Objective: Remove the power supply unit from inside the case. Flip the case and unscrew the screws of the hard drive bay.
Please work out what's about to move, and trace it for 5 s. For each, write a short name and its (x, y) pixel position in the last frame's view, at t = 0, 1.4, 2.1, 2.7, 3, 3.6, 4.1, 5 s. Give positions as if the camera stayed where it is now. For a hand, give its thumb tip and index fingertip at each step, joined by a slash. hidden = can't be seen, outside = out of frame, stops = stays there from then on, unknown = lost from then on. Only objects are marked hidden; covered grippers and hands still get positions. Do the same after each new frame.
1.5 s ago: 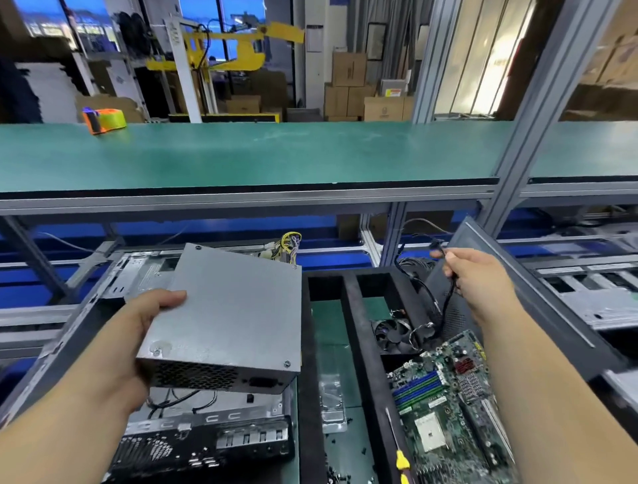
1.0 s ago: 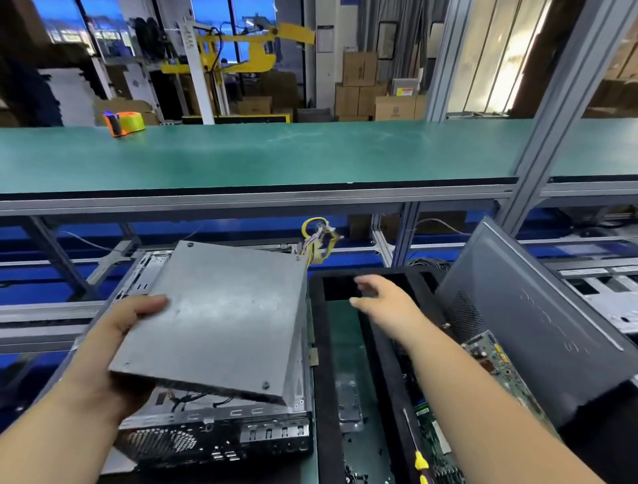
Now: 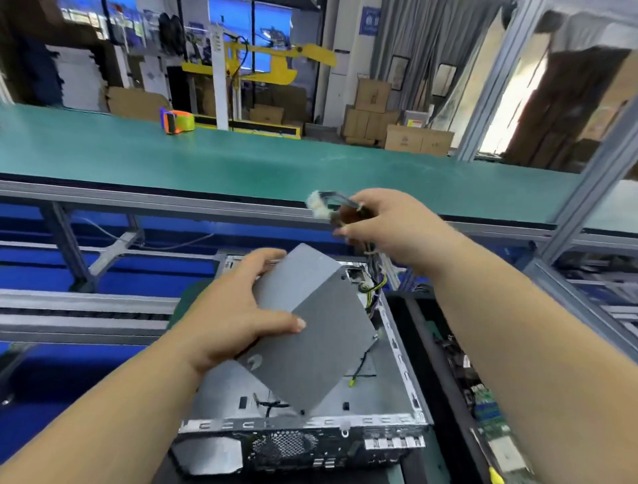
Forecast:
gray power supply unit: (307, 329) (475, 334) (418, 305) (407, 307) (407, 314) (403, 320) (409, 326) (410, 323)
open computer case: (299, 404) (299, 404) (299, 404) (299, 404) (299, 404) (299, 404) (299, 404) (302, 357)
left hand: (303, 327)/(290, 254) (492, 326)/(471, 255) (356, 327)/(341, 295) (356, 330)/(347, 297) (354, 331)/(347, 299) (339, 320)/(334, 297) (278, 311)/(280, 300) (229, 373)/(226, 362)
right hand: (339, 234)/(340, 227) (500, 329)/(491, 293) (432, 288)/(452, 304) (400, 308)/(432, 315) (398, 316)/(431, 323) (399, 319)/(431, 309) (416, 318)/(435, 306) (321, 405)/(316, 409)

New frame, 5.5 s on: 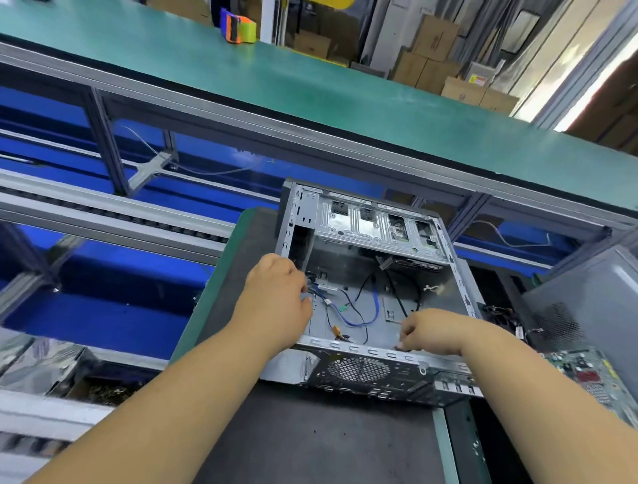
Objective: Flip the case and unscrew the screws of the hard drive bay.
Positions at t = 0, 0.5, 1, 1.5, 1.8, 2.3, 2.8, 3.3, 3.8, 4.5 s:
open computer case: (364, 294) (367, 299) (392, 303) (425, 313) (422, 313) (405, 324) (355, 325) (331, 315) (343, 330) (348, 313)
left hand: (310, 292)/(305, 283) (309, 295)/(309, 286) (392, 344)/(400, 336) (475, 363)/(475, 348) (502, 359)/(477, 365) (443, 351)/(433, 382) (386, 362)/(361, 383) (351, 365)/(307, 371) (313, 347)/(302, 358) (386, 362)/(367, 346)
right hand: (399, 346)/(405, 349) (480, 312)/(470, 308) (498, 367)/(495, 347) (569, 395)/(561, 391) (553, 373)/(547, 372) (511, 346)/(504, 346) (440, 315)/(434, 297) (422, 311)/(428, 296) (429, 324)/(448, 351) (424, 293)/(416, 259)

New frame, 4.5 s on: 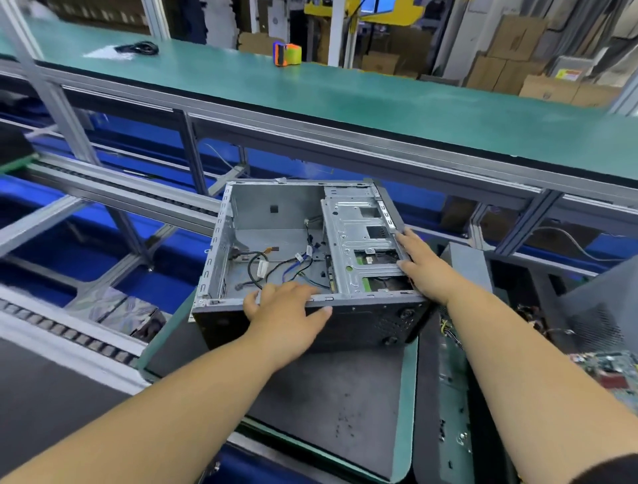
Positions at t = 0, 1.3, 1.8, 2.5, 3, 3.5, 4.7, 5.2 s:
open computer case: (309, 264) (293, 269) (309, 270) (326, 278) (310, 276) (303, 280) (314, 275) (314, 275)
yellow and black screwdriver: (518, 435) (518, 435) (518, 435) (518, 435) (518, 435) (518, 435) (515, 432) (530, 309)
left hand: (327, 301)/(321, 292) (240, 260)/(256, 240) (310, 311)/(248, 270) (287, 280)/(241, 252) (261, 267)/(235, 228) (252, 259)/(242, 218) (424, 316)/(436, 265) (374, 300)/(380, 253)
right hand: (398, 262)/(396, 232) (339, 299)/(377, 283) (408, 229)/(426, 214) (400, 246)/(426, 240) (383, 282)/(435, 280) (364, 306)/(421, 322) (512, 446)/(527, 434) (540, 319)/(534, 311)

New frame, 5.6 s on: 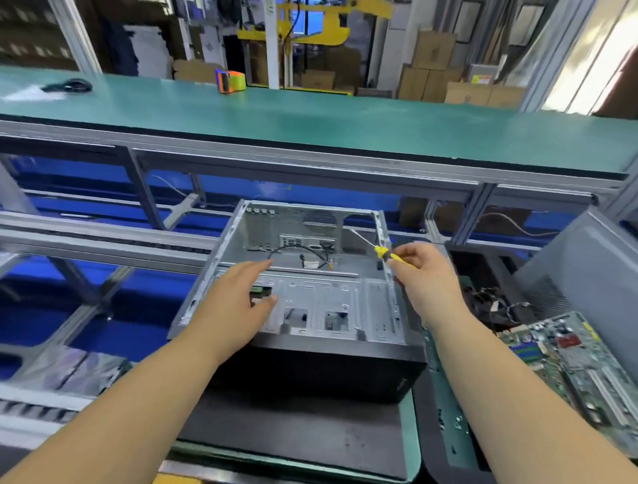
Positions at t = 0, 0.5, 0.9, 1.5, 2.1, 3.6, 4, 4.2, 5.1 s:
yellow and black screwdriver: (385, 253) (302, 239) (267, 230) (271, 233) (265, 235) (252, 240) (256, 232) (245, 233) (251, 232)
left hand: (274, 295)/(270, 257) (249, 283)/(261, 267) (277, 281)/(271, 270) (275, 282)/(270, 274) (275, 278)/(270, 274) stops
right hand: (388, 257)/(393, 254) (308, 229)/(316, 227) (271, 216)/(274, 219) (275, 220)/(276, 218) (266, 227)/(264, 217) (256, 210)/(262, 223) (267, 200)/(257, 209) (250, 215)/(246, 228) (256, 201)/(249, 211)

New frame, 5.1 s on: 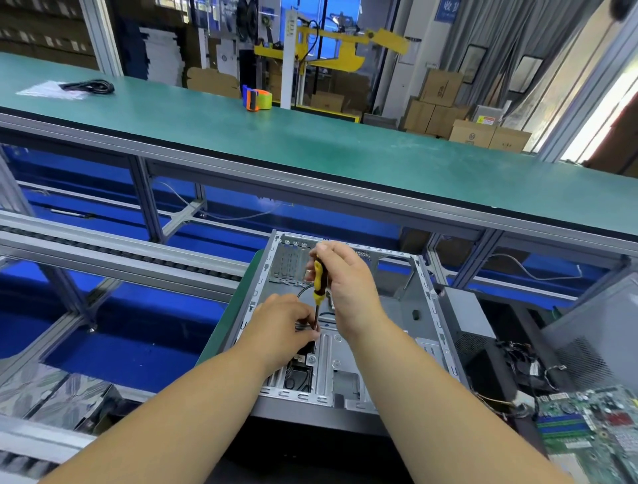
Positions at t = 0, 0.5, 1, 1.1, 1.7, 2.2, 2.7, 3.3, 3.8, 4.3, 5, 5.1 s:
yellow and black screwdriver: (319, 289) (320, 296) (321, 303) (320, 299) (320, 297) (323, 298) (322, 299) (327, 298) (331, 296) (327, 297) stops
right hand: (318, 249)/(309, 259) (288, 257)/(308, 282) (308, 256)/(331, 279) (306, 252)/(315, 279) (308, 267)/(321, 267) (319, 277)/(321, 277) (310, 274)/(324, 272) (305, 268)/(336, 263) (324, 285)/(336, 277) (308, 265)/(336, 266) (307, 266)/(327, 277) (308, 265)/(332, 278)

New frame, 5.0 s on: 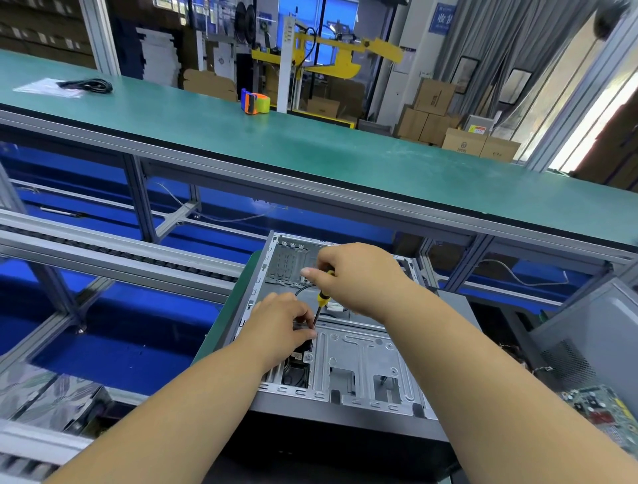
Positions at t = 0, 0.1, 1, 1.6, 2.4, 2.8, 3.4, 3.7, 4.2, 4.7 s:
right hand: (306, 265)/(326, 276) (307, 264)/(330, 277) (304, 270)/(323, 273) (327, 271)/(325, 273) (319, 270)/(325, 267) (314, 263)/(330, 274) (305, 265)/(329, 274) (318, 271)/(325, 267) (315, 266)/(330, 272) (322, 273)/(322, 273)

